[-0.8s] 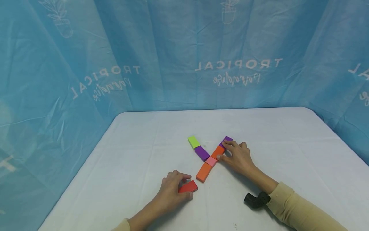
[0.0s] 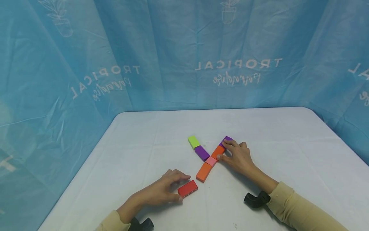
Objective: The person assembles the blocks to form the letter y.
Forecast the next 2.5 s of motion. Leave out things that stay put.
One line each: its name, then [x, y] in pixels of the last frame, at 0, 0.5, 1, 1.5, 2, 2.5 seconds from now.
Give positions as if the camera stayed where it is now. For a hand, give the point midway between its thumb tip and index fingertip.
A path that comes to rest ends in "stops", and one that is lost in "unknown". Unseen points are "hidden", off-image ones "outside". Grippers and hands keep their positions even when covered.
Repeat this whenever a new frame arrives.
left hand: [183, 188] [184, 190] [188, 190] [190, 189] stops

